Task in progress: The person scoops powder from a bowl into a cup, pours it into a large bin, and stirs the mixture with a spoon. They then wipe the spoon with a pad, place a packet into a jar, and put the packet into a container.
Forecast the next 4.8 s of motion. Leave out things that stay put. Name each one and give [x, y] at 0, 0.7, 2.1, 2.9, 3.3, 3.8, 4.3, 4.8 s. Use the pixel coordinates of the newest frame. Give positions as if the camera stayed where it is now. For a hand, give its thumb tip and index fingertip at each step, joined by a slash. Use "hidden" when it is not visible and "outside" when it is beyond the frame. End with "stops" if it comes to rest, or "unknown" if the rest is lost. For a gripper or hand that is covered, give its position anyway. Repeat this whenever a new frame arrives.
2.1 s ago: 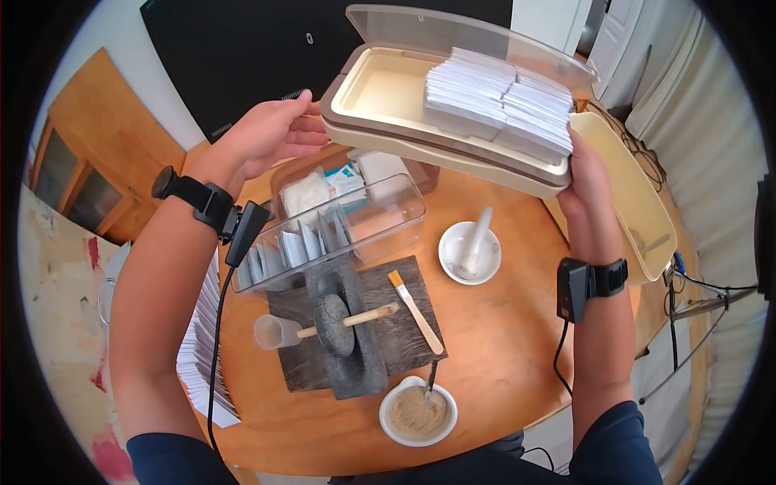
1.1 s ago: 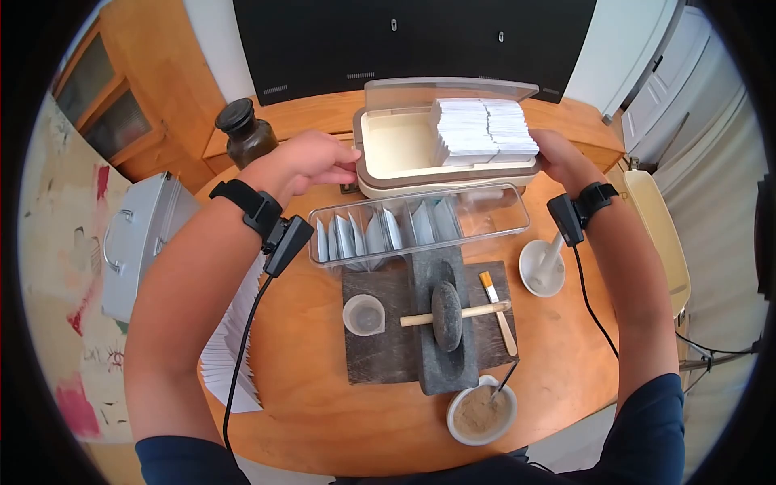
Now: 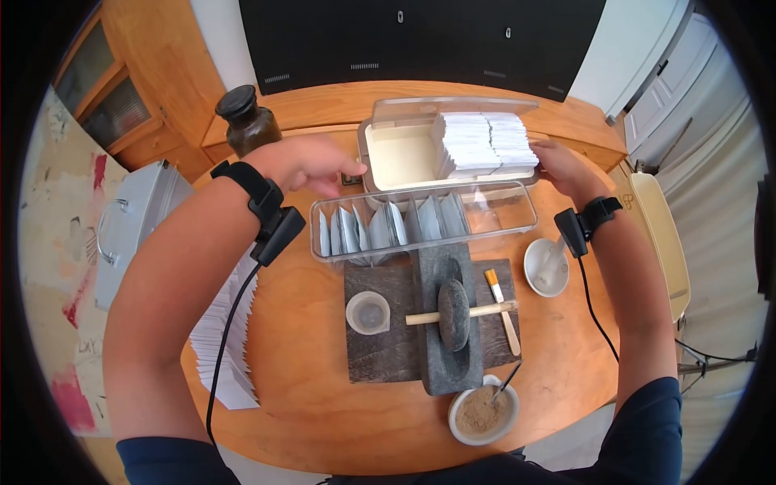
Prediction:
left hand: [362, 170]/[346, 172] [371, 162]/[357, 169] [398, 126]/[383, 124] [475, 95]/[471, 123] [462, 77]/[433, 113] [238, 249]/[294, 264] [266, 377]/[286, 401] [276, 363]/[294, 386]
right hand: [524, 145]/[514, 152] [521, 145]/[510, 151] [518, 97]/[513, 110] [557, 125]/[511, 134] [566, 123]/[526, 134] [648, 257]/[621, 275] [583, 349]/[556, 379] [547, 390]/[541, 380]

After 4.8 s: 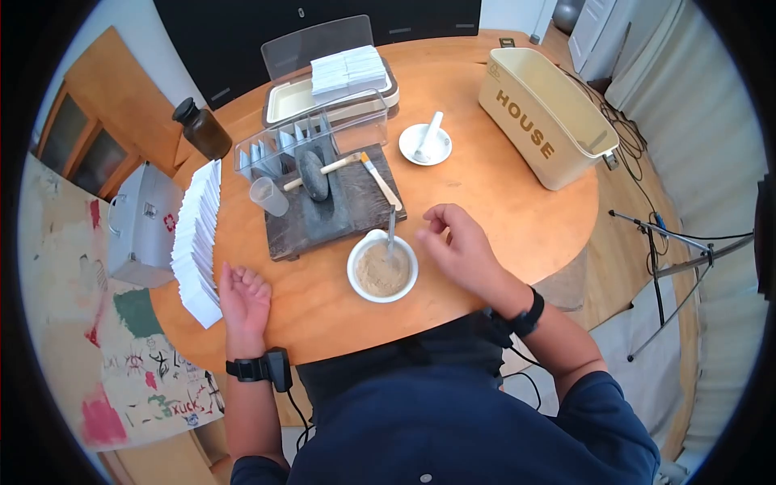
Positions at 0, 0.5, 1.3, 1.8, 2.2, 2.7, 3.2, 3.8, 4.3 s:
white bowl of powder with spoon: [382, 267] [380, 266] [468, 208] [453, 190] [457, 193] [457, 193] [457, 193] [451, 181] [455, 182]
cream HOUSE bin: [546, 115] [546, 115] [546, 115] [546, 115] [544, 114] [507, 100] stops
left hand: [224, 262]/[236, 276] [225, 263]/[238, 276] [225, 263]/[236, 275] [224, 263]/[235, 275] [225, 263]/[236, 274] [225, 265]/[236, 275] [225, 265]/[237, 276] [227, 265]/[237, 276] [265, 243]/[268, 233]
right hand: [425, 227]/[431, 228] [371, 302]/[403, 222] [448, 239]/[495, 169] [451, 205]/[493, 144] [552, 128]/[559, 132] [501, 108]/[505, 116] [475, 165]/[500, 143] [436, 202]/[479, 142] [400, 228]/[412, 192]

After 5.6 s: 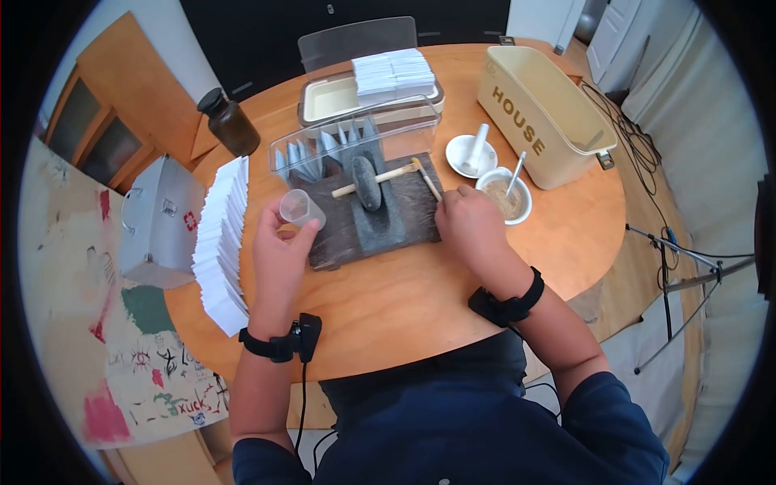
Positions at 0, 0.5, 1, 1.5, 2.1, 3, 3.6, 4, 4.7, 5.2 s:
small clear plastic cup: [301, 210] [329, 302] [349, 314] [349, 320] [354, 324] [361, 325] [361, 323] stops
wooden-handled brush: [428, 181] [411, 239] [369, 312] [371, 320] [372, 324] [373, 324] [372, 322] [375, 326] [379, 320] [380, 322]
left hand: [315, 223]/[297, 205] [343, 318]/[322, 289] [357, 329]/[343, 302] [359, 329]/[346, 304] [357, 331]/[346, 306] [355, 332]/[346, 309] [359, 333]/[347, 309] stops
right hand: [442, 208]/[449, 211] [459, 255]/[457, 253] [403, 322]/[403, 314] [389, 328]/[386, 318] [390, 330]/[386, 325] [396, 344]/[388, 330] [401, 352]/[385, 337] [403, 350]/[389, 338] [411, 351]/[398, 332] [408, 351]/[398, 332]

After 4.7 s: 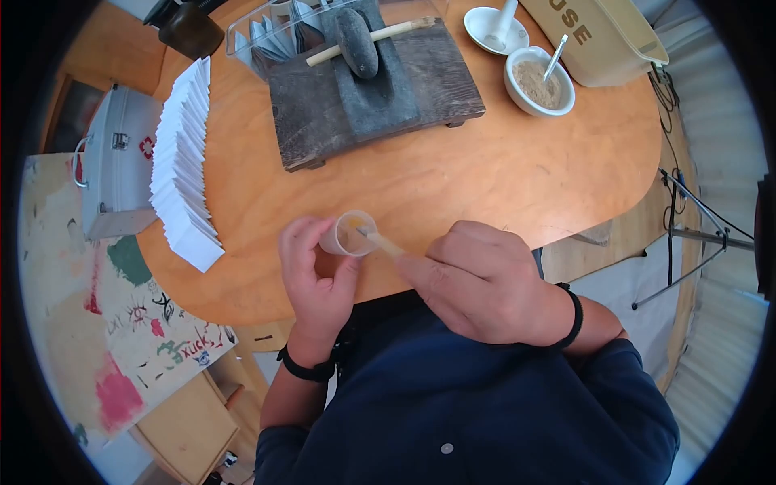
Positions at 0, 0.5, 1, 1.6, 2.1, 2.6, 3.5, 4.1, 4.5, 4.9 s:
small clear plastic cup: [350, 234] [350, 233] [347, 231] [344, 232] [343, 232] [281, 103] [270, 31] [276, 34] stops
wooden-handled brush: [381, 241] [383, 245] [376, 236] [373, 239] [365, 227] [301, 23] outside outside outside outside
left hand: [351, 252]/[329, 221] [356, 251]/[328, 220] [359, 251]/[328, 222] [357, 251]/[327, 221] [353, 250]/[327, 220] [306, 137]/[271, 68] [285, 52]/outside [289, 57]/[282, 1] [288, 56]/[277, 1] [281, 56]/[273, 1]
right hand: [428, 285]/[411, 260] [424, 285]/[411, 261] [407, 269]/[391, 249] [402, 264]/[392, 246] [394, 248]/[382, 236] [363, 70]/[345, 31] outside outside outside outside

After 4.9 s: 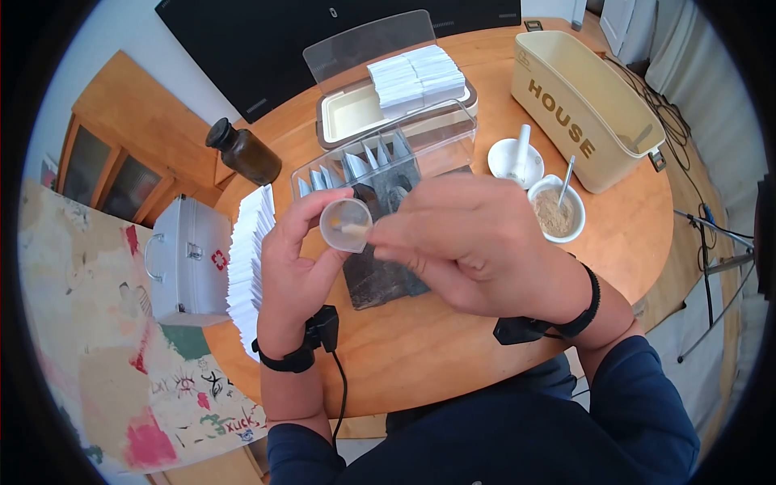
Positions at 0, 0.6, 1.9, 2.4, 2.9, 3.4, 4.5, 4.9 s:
wooden-handled brush: [356, 229] [365, 230] [360, 219] [361, 215] [365, 214] [365, 206] [362, 223] [367, 230]
right hand: [394, 242]/[381, 226] [398, 244]/[386, 231] [386, 249]/[373, 240] [388, 243]/[375, 233] [391, 247]/[381, 236] [403, 214]/[395, 204] [393, 237]/[386, 230] [398, 233]/[392, 226]

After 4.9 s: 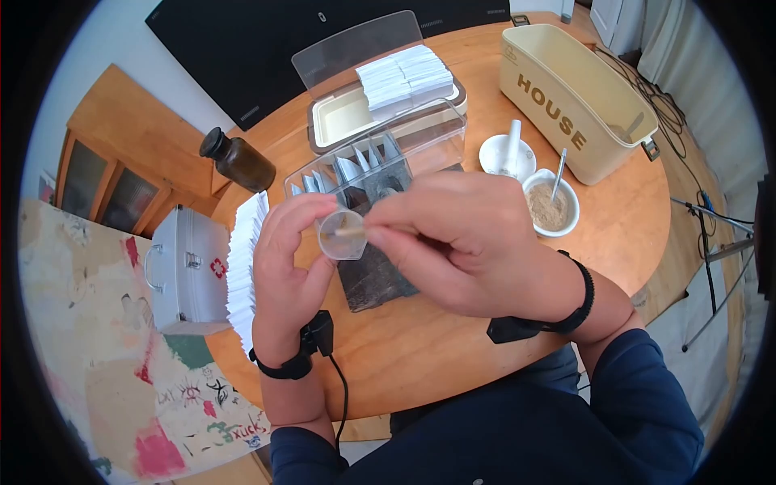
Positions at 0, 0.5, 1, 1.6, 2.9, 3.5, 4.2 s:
small clear plastic cup: [342, 234] [341, 228] [334, 225] [570, 195] [554, 180] stops
wooden-handled brush: [354, 232] [346, 220] [387, 222] [608, 207] [580, 187] [593, 199] [593, 196]
left hand: [340, 245]/[329, 208] [335, 244]/[325, 205] [346, 247]/[325, 206] [550, 210]/[586, 176] [534, 189]/[559, 165] [534, 193]/[561, 170] [538, 203]/[561, 171]
right hand: [385, 233]/[378, 226] [388, 244]/[376, 233] [425, 245]/[415, 233] [617, 225]/[613, 206] [592, 198]/[583, 186] [607, 211]/[602, 197] [603, 210]/[599, 197]

